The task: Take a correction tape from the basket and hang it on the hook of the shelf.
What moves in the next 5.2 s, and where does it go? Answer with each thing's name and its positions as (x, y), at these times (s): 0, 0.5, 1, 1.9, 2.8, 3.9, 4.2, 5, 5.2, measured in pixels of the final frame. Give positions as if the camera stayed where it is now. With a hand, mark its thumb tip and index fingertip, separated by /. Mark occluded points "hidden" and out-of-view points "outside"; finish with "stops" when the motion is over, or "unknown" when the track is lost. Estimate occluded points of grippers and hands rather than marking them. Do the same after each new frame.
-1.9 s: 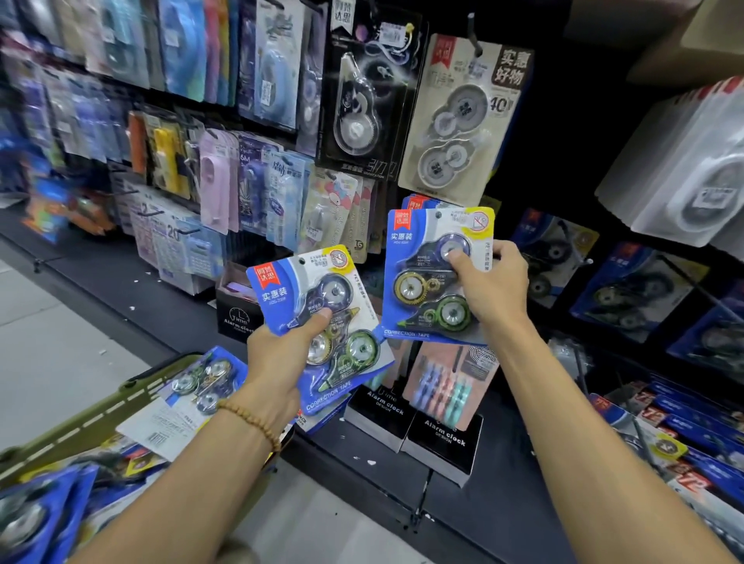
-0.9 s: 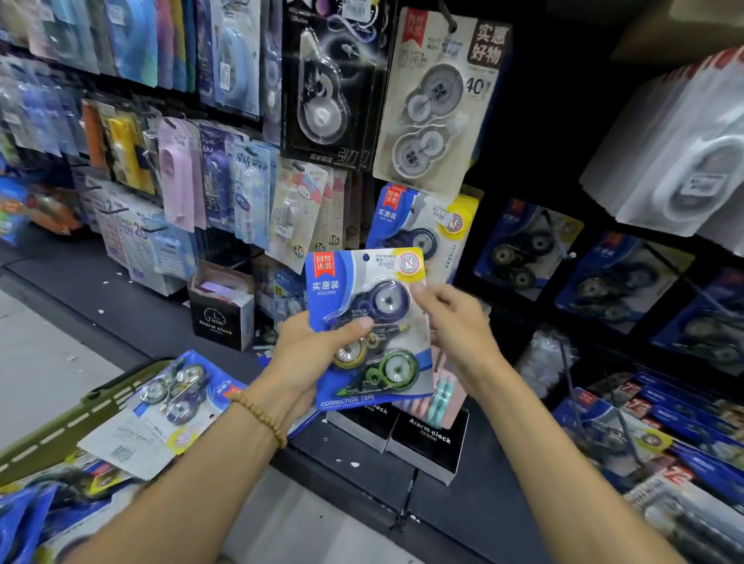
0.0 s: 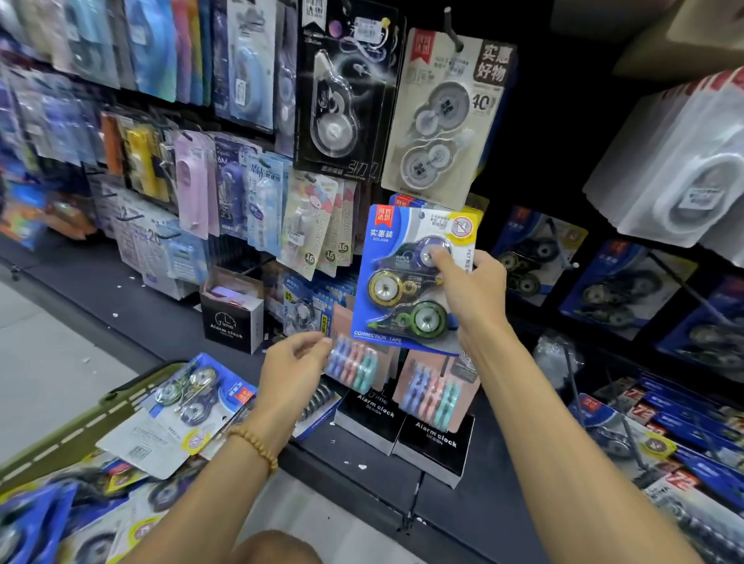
blue correction tape pack: (415, 278) (416, 276) (425, 249) (428, 239) stops
blue correction tape pack: (23, 529) (23, 529) (23, 529) (23, 529) (102, 457) (215, 355) (293, 332) (422, 370) (429, 359)
blue correction tape pack: hidden hidden hidden outside (61, 551) (169, 447) (249, 429) (348, 370) (361, 388)
blue correction tape pack: hidden hidden hidden outside outside (96, 432) (178, 385) (313, 328) (317, 328)
left hand: (327, 338)/(329, 334) (323, 350)/(326, 347) (331, 355)/(335, 352) outside outside (81, 403)/(121, 401) (221, 365)/(235, 354) (361, 317)/(374, 317) (368, 332)/(372, 326)
right hand: (436, 244)/(438, 247) (438, 246)/(443, 252) (452, 260)/(452, 271) (87, 462)/(105, 478) (70, 475)/(86, 454) (204, 361)/(207, 359) (295, 335)/(295, 330) (440, 362)/(430, 337) (461, 326)/(471, 303)

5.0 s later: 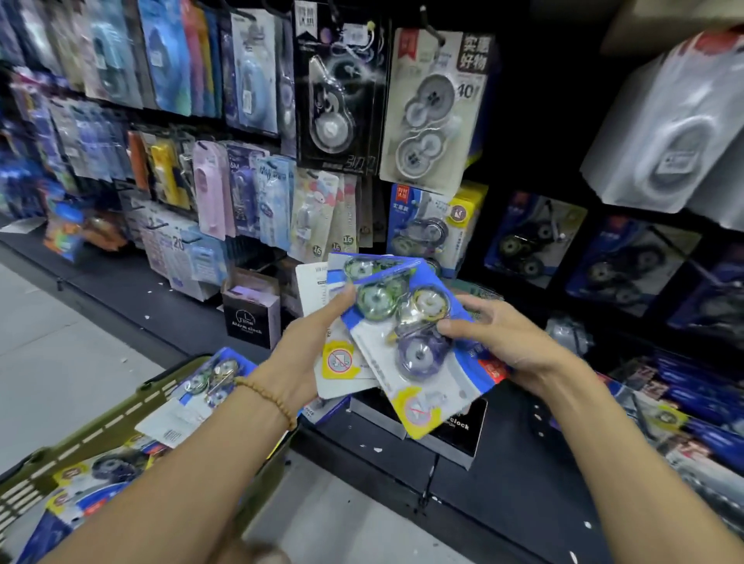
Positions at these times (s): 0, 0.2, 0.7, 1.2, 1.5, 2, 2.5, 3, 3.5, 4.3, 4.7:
blue correction tape pack: (421, 343) (427, 334) (411, 311) (431, 274) (417, 262) (405, 262) (411, 240) (417, 225) stops
blue correction tape pack: (346, 337) (361, 355) (334, 312) (337, 316) (305, 303) (286, 305) (306, 298) (346, 301) (378, 300) (430, 238) (436, 240)
blue correction tape pack: (316, 305) (321, 306) (299, 309) (284, 304) (250, 298) (232, 296) (254, 291) (294, 289) (324, 310) (334, 317) (325, 317)
left hand: (360, 293)/(372, 295) (367, 307)/(373, 305) (356, 304)/(352, 302) (338, 303)/(334, 304) (299, 290)/(289, 295) (288, 294)/(277, 294) (307, 295)/(305, 287) (346, 301)/(346, 292) (344, 315)/(341, 301) (331, 301)/(327, 293) (321, 299)/(317, 292)
right hand: (433, 331)/(426, 311) (453, 298)/(465, 279) (453, 321)/(441, 313) (477, 257)/(478, 251) (438, 217)/(435, 222) (431, 216)/(432, 221) (431, 225)/(451, 226) (383, 273)/(387, 275) (421, 281)/(442, 277) (472, 240)/(486, 235) (483, 247)/(504, 248)

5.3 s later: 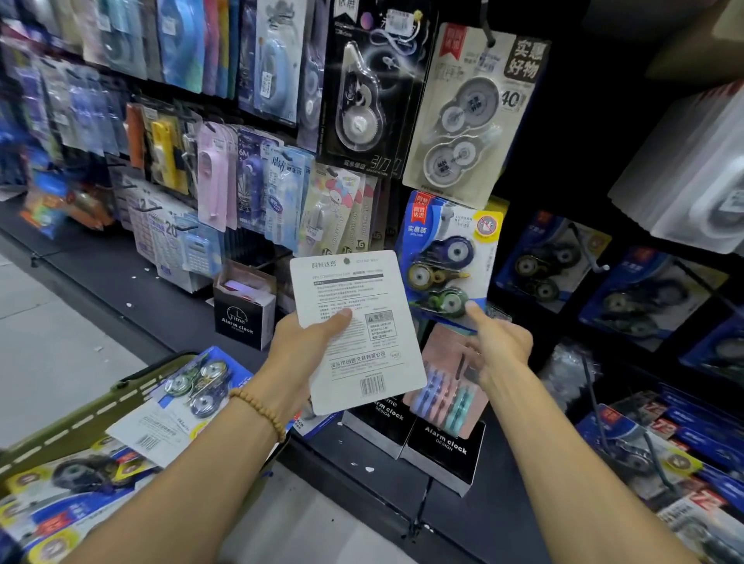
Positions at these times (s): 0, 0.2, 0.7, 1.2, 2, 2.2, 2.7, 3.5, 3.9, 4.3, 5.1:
blue correction tape pack: (450, 256) (461, 244) (461, 244) (461, 244) hidden hidden hidden hidden hidden hidden hidden
blue correction tape pack: (357, 330) (381, 338) (433, 338) (407, 305) (430, 274) (428, 280) (437, 272) (438, 253) stops
blue correction tape pack: (200, 390) (200, 390) (200, 390) (200, 390) (200, 390) (200, 390) (200, 390) (200, 390) (200, 390) (200, 390) (232, 384)
blue correction tape pack: hidden hidden hidden hidden hidden hidden hidden hidden (250, 433) (250, 433) (267, 426)
left hand: (349, 314)/(351, 305) (374, 323)/(379, 315) (451, 422)/(430, 337) (381, 313)/(388, 307) (321, 350)/(325, 348) (336, 354)/(337, 353) (343, 347)/(346, 346) (373, 348)/(376, 345) (184, 413)/(191, 409) (82, 480)/(85, 477) (124, 470)/(118, 448)
right hand: (464, 299)/(474, 319) (471, 306)/(469, 315) (457, 327)/(449, 324) (458, 331)/(446, 350) (445, 241)/(452, 241) (446, 249)/(451, 252) (451, 250)/(455, 256) (486, 293)/(479, 289) (343, 339)/(333, 344) (212, 384)/(224, 383) (256, 380)/(266, 378)

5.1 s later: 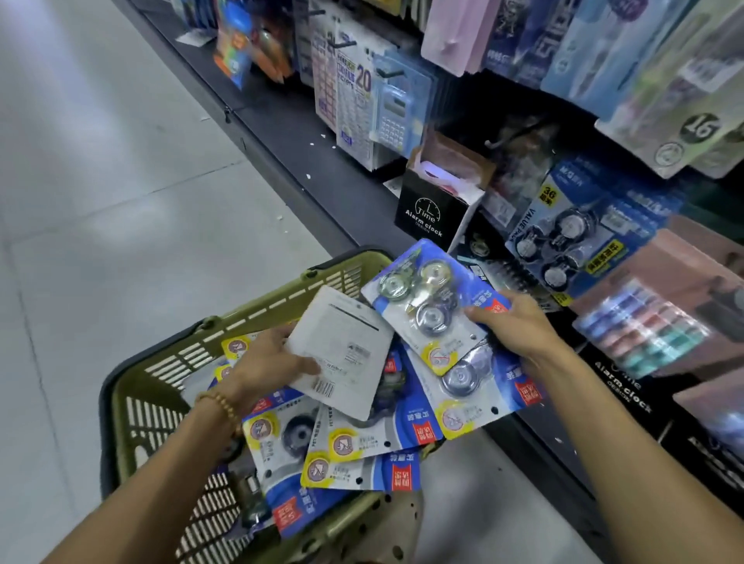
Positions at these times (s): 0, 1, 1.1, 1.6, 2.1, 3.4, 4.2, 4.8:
blue correction tape pack: (425, 303) (461, 292) (470, 294) (476, 286) (479, 284) (713, 265) hidden hidden
blue correction tape pack: (341, 350) (392, 349) (398, 351) (406, 346) (403, 342) (516, 306) outside outside
blue correction tape pack: (479, 381) (446, 384) (453, 385) (461, 375) (459, 375) (632, 466) hidden hidden
blue correction tape pack: (378, 421) (378, 421) (378, 421) (378, 421) (359, 410) (432, 380) outside outside
blue correction tape pack: hidden (340, 329) (340, 329) (349, 325) (343, 323) (505, 245) outside outside
left hand: (316, 372)/(310, 345) (326, 341)/(327, 338) (318, 344)/(302, 331) (348, 344)/(324, 350) (351, 350)/(312, 326) (450, 331)/(474, 306) outside outside
right hand: (461, 310)/(470, 309) (483, 324)/(483, 315) (493, 325)/(493, 320) (499, 317)/(503, 309) (503, 318)/(495, 308) (732, 352)/(643, 322) unknown

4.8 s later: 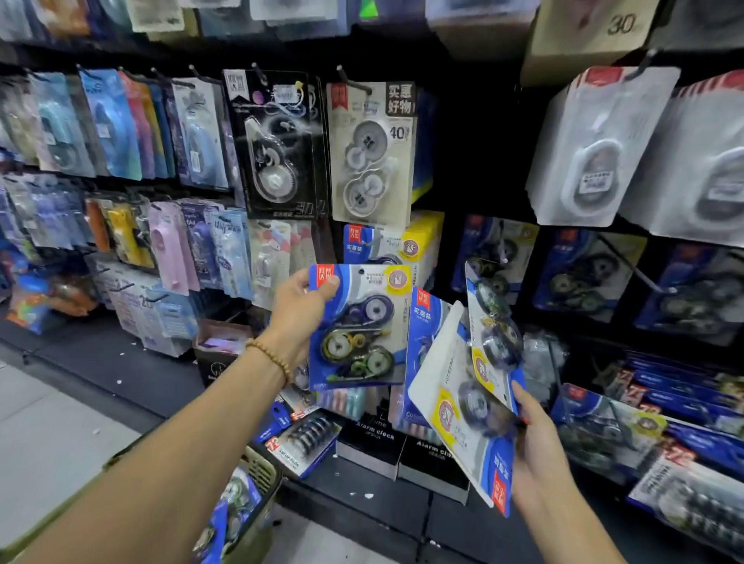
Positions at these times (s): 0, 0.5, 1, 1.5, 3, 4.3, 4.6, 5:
blue correction tape pack: (494, 335) (479, 327) (454, 332) (430, 347) (347, 356) (364, 281) (354, 274) (354, 274)
blue correction tape pack: (435, 366) (422, 366) (379, 396) (339, 423) (264, 391) (224, 402) (227, 397) (271, 376)
blue correction tape pack: (471, 424) (456, 405) (426, 424) (391, 454) (294, 418) (249, 406) (258, 401) (307, 389)
blue correction tape pack: (358, 326) (366, 293) (373, 267) (373, 267) (373, 267) hidden hidden hidden
blue correction tape pack: (423, 331) (414, 324) (387, 323) (343, 349) (237, 362) (195, 363) (213, 344) (249, 336)
left hand: (334, 279)/(338, 276) (343, 247)/(347, 247) (408, 346)/(408, 346) (372, 399)/(377, 376) (287, 359)/(288, 370) (248, 373)/(236, 369) (259, 368)/(255, 359) (301, 378)/(299, 358)
right hand: (506, 374)/(476, 380) (494, 365)/(461, 368) (472, 367)/(458, 368) (468, 372)/(462, 363) (406, 359)/(392, 337) (394, 246)/(399, 247) (367, 268)/(384, 251) (346, 343)/(365, 322)

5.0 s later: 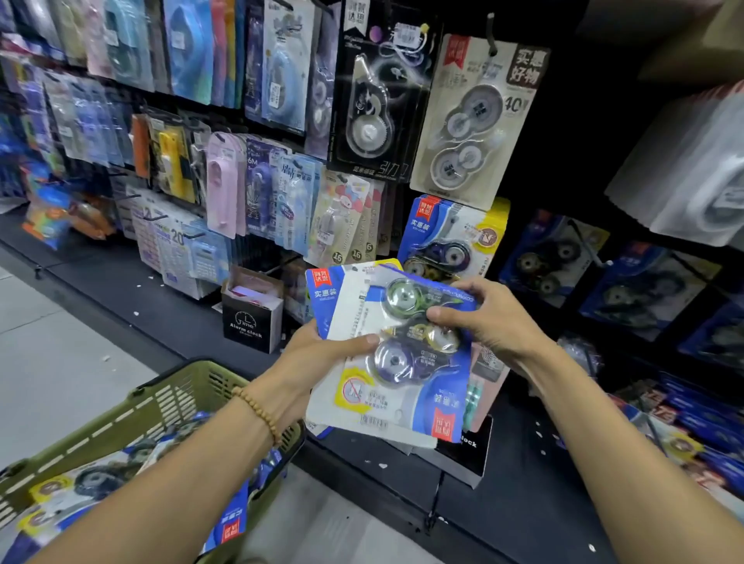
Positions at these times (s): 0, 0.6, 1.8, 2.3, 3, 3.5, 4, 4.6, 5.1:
blue correction tape pack: (343, 337) (367, 366) (357, 338) (359, 336) (413, 340) (426, 315) (422, 330) (459, 270) (449, 278)
blue correction tape pack: (405, 358) (467, 374) (493, 266) (482, 262) (467, 241) (467, 241) (467, 241) hidden hidden
blue correction tape pack: (327, 293) (351, 294) (297, 283) (297, 281) (341, 287) (372, 311) (355, 290) (338, 310) (334, 306)
left hand: (377, 345)/(371, 324) (394, 349)/(385, 332) (351, 328)/(346, 312) (354, 325)/(347, 309) (385, 322)/(388, 311) (391, 302)/(391, 298) (378, 309)/(377, 299) (344, 306)/(340, 297) (342, 305)/(336, 295)
right hand: (425, 318)/(440, 299) (489, 359)/(477, 336) (503, 285)/(522, 275) (485, 283)/(494, 290) (430, 323)/(439, 313) (430, 311)/(420, 295) (427, 306)/(444, 297) (466, 253)/(486, 268) (458, 260)/(476, 273)

